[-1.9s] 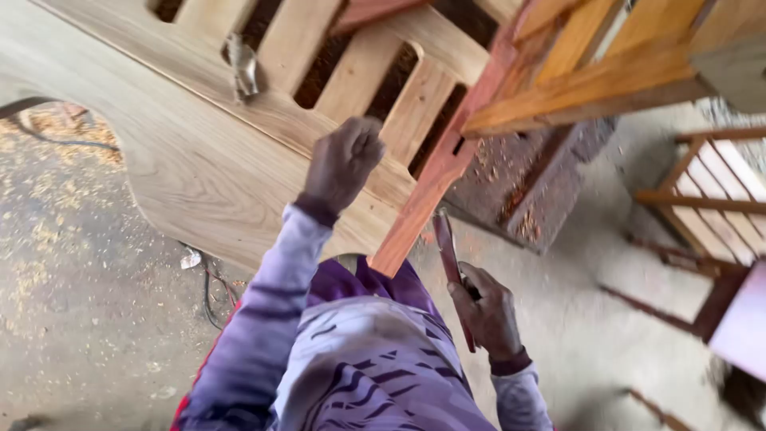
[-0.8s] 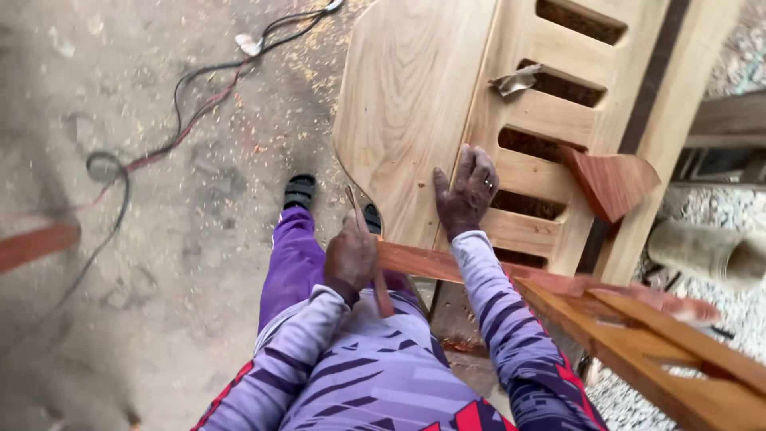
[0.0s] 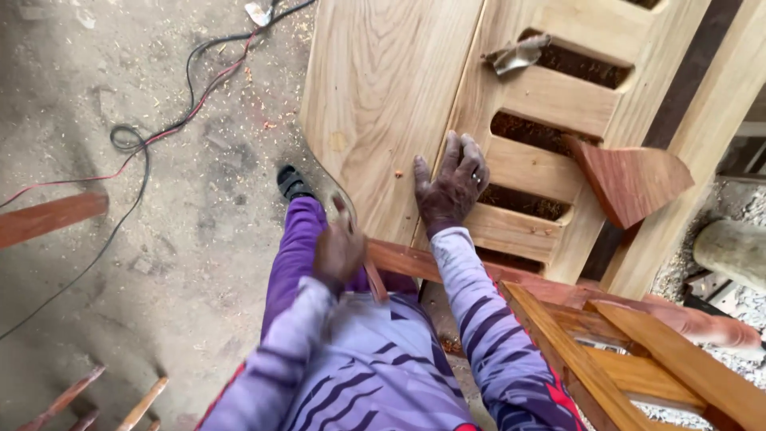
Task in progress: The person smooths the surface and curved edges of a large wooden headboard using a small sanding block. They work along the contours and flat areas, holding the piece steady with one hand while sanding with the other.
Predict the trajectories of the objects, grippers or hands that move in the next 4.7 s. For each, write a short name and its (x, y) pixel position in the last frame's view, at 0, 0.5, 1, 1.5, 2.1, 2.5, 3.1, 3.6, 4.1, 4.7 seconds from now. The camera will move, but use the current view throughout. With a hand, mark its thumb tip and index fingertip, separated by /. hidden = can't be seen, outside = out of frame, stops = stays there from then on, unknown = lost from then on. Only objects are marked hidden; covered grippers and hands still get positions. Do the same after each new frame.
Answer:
reddish-brown sanding stick: (361, 251) (364, 240) (356, 223) (367, 224) (371, 225) (338, 227) (362, 260) (339, 239) (352, 230) (363, 246)
left hand: (356, 225)/(353, 223) (359, 223)/(350, 211) (354, 204)/(353, 199) (355, 196)/(347, 192) (364, 208)/(357, 197) (325, 216)/(326, 201) (350, 231)/(349, 217) (326, 221)/(321, 205) (344, 211)/(341, 207) (353, 233)/(339, 210)
right hand: (419, 156)/(457, 130) (418, 157)/(456, 129) (420, 157)/(459, 130) (420, 157)/(458, 129) (411, 163)/(454, 135) (380, 6)/outside (342, 192)/(319, 164) (342, 125)/(325, 74) outside (490, 139)/(527, 115)

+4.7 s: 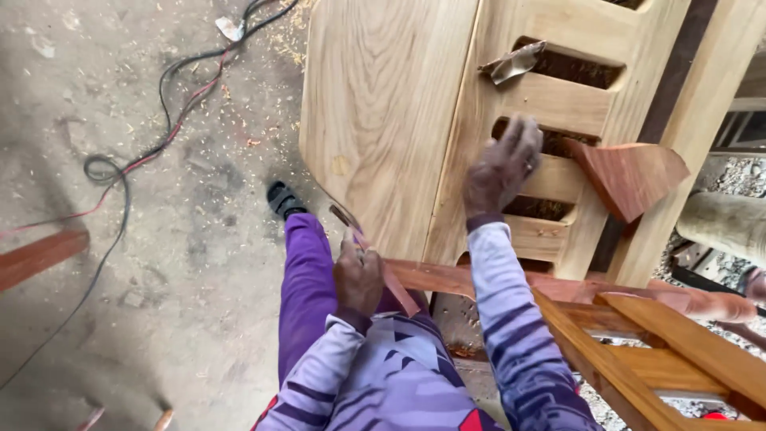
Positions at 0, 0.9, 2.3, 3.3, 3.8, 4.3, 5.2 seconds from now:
reddish-brown sanding stick: (376, 260) (366, 251) (364, 239) (371, 252) (359, 251) (373, 271) (360, 268)
left hand: (365, 248)/(346, 226) (356, 235)/(350, 227) (313, 202)/(297, 192) (362, 244)/(354, 234) (352, 229)/(343, 217) (374, 258)/(356, 231) (362, 238)/(366, 240)
right hand: (490, 140)/(524, 114) (406, 151)/(438, 117) (404, 138)/(438, 103) (408, 129)/(442, 94) (404, 128)/(439, 93) (410, 134)/(443, 101) (412, 135)/(444, 101)

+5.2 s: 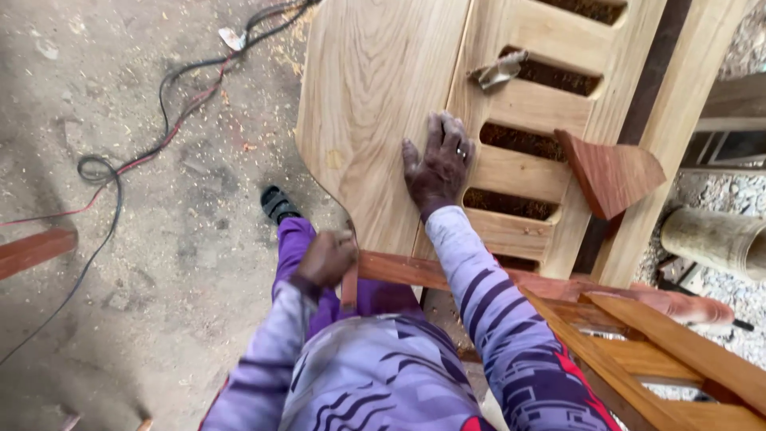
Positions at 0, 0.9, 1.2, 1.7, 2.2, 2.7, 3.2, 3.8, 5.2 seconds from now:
reddish-brown sanding stick: (351, 271) (344, 276) (352, 262) (356, 249) (375, 243) (349, 217) (347, 228) (321, 194) (352, 206)
left hand: (354, 242)/(358, 244) (355, 261)/(356, 262) (354, 253)/(359, 254) (347, 222)/(350, 219) (363, 231)/(344, 216) (338, 203)/(328, 200) (327, 195)/(323, 200) (333, 201)/(327, 200) (349, 196)/(320, 183)

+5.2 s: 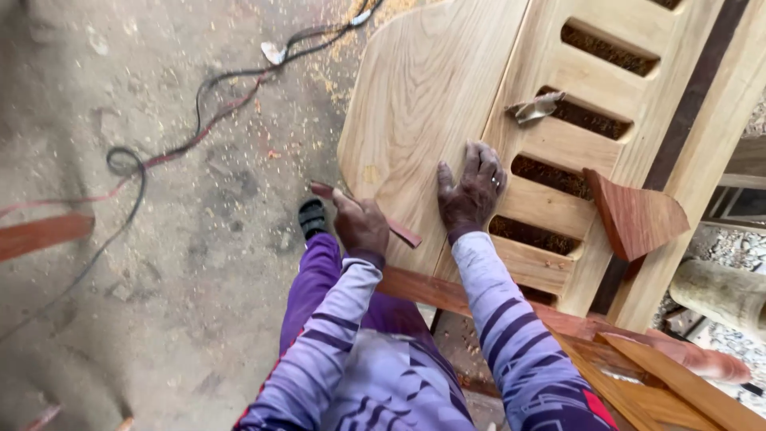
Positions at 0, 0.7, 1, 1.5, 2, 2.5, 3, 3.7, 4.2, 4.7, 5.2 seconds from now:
reddish-brown sanding stick: (366, 214) (382, 249) (380, 253) (390, 286) (306, 235) (358, 270) (360, 270) (373, 250) (385, 250) (386, 241) (384, 247)
left hand: (365, 204)/(338, 188) (372, 228)/(370, 220) (369, 250)/(373, 238) (381, 267)/(368, 246) (313, 241)/(278, 215) (352, 267)/(378, 263) (352, 277)/(378, 278) (368, 250)/(388, 241) (375, 252)/(394, 242) (380, 238)/(394, 226) (368, 239)/(380, 236)
right hand: (440, 169)/(471, 145) (434, 168)/(463, 144) (435, 166)/(464, 142) (437, 166)/(467, 141) (443, 165)/(475, 139) (470, 240)/(494, 220) (480, 254)/(506, 242) (480, 252)/(507, 240) (478, 249)/(505, 238) stops

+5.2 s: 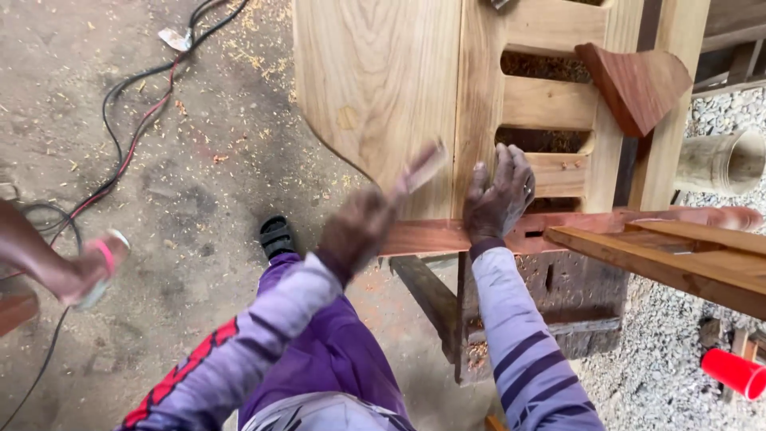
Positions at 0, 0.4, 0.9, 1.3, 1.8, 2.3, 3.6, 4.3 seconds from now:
reddish-brown sanding stick: (389, 198) (368, 180) (345, 166) (346, 185) (358, 205) (363, 202) (339, 173) (369, 201)
left hand: (368, 196)/(380, 187) (353, 177)/(362, 165) (338, 172)/(342, 146) (349, 196)/(336, 159) (358, 201)/(373, 179) (357, 199)/(375, 182) (334, 172)/(345, 148) (365, 199)/(375, 179)

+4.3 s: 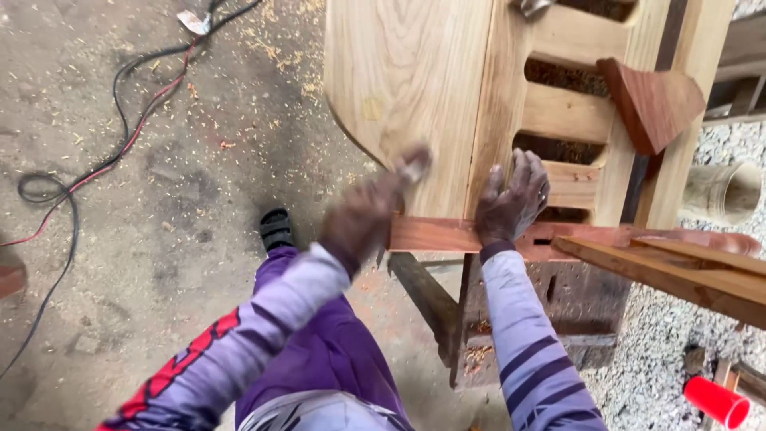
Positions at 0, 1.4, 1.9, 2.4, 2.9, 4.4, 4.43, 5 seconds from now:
reddish-brown sanding stick: (381, 192) (372, 191) (349, 181) (346, 195) (350, 169) (331, 145) (334, 144) (333, 117)
left hand: (377, 189)/(389, 170) (385, 194)/(401, 173) (357, 188)/(368, 171) (344, 204)/(357, 194) (349, 178)/(345, 164) (329, 149)/(330, 136) (333, 153)/(334, 138) (333, 125)/(330, 107)
right hand: (497, 166)/(518, 148) (506, 162)/(528, 144) (422, 166)/(451, 147) (408, 180)/(426, 160) (413, 170)/(425, 153) (398, 170)/(409, 154) (397, 170)/(409, 153) (384, 159)/(405, 141)

